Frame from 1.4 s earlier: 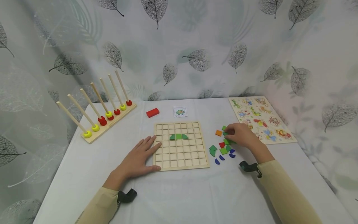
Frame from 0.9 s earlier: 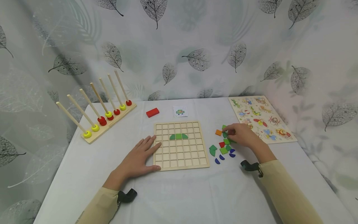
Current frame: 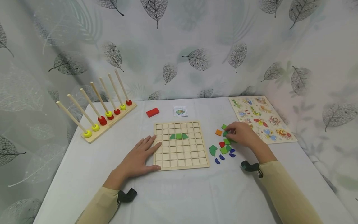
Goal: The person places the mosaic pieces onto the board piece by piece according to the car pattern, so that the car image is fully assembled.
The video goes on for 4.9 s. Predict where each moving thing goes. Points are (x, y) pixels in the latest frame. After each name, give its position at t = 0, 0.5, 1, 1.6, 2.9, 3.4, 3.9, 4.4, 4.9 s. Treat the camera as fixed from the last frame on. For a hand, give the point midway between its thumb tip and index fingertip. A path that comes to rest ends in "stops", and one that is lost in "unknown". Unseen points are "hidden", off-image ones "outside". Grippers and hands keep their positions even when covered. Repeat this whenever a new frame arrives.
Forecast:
dark green quarter-circle tile: (225, 134) (222, 131) (216, 129) (207, 130) (188, 133) (182, 132) (175, 134) (170, 138) (167, 140)
right hand: (227, 134) (224, 132) (218, 131) (210, 131) (189, 135) (184, 134) (177, 135) (172, 138) (168, 140)

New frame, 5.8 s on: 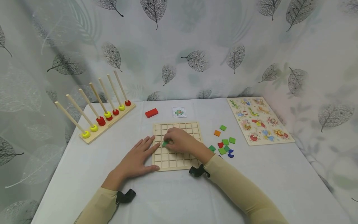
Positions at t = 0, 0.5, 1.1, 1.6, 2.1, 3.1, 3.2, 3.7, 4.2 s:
right hand: (166, 144) (165, 145) (165, 145) (169, 142) (175, 140) (197, 130) (199, 129) (213, 124) (221, 124)

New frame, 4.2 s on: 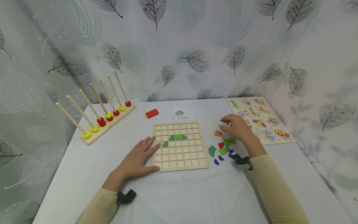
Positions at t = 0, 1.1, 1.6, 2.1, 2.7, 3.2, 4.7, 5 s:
light green square tile: hidden (223, 127) (222, 126) (217, 125) (209, 126) (202, 128) (180, 132) (176, 135)
right hand: (222, 125) (225, 128) (223, 126) (219, 126) (210, 127) (204, 129) (182, 134) (177, 137)

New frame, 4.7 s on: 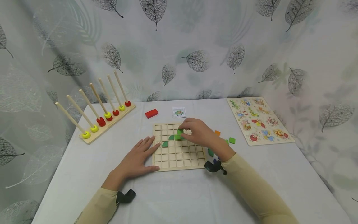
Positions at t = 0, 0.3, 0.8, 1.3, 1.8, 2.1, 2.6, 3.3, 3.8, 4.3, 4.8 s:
light green square tile: (180, 132) (176, 135) (172, 139) (171, 142) stops
right hand: (181, 134) (177, 137) (173, 141) (172, 143) (171, 145) (172, 144) (172, 142) (184, 130) (200, 125) (213, 123) (219, 125)

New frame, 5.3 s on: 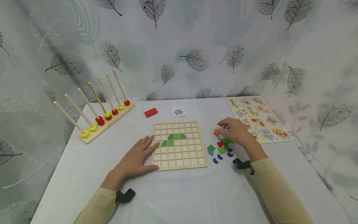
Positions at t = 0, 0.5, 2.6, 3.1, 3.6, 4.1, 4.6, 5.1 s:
orange square tile: (216, 132) (216, 132) (210, 129) (207, 129) (204, 129) (200, 129) (196, 131) (190, 132)
right hand: (219, 129) (218, 132) (212, 130) (209, 131) (206, 130) (201, 131) (197, 132) (192, 134)

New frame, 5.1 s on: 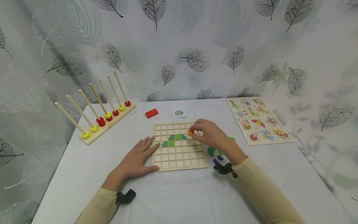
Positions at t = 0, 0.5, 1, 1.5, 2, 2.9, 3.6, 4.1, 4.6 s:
orange square tile: (191, 133) (186, 134) (182, 136) (179, 141) stops
right hand: (192, 135) (187, 136) (183, 138) (180, 142) (179, 144) (179, 144) (181, 140) (191, 135) (201, 131)

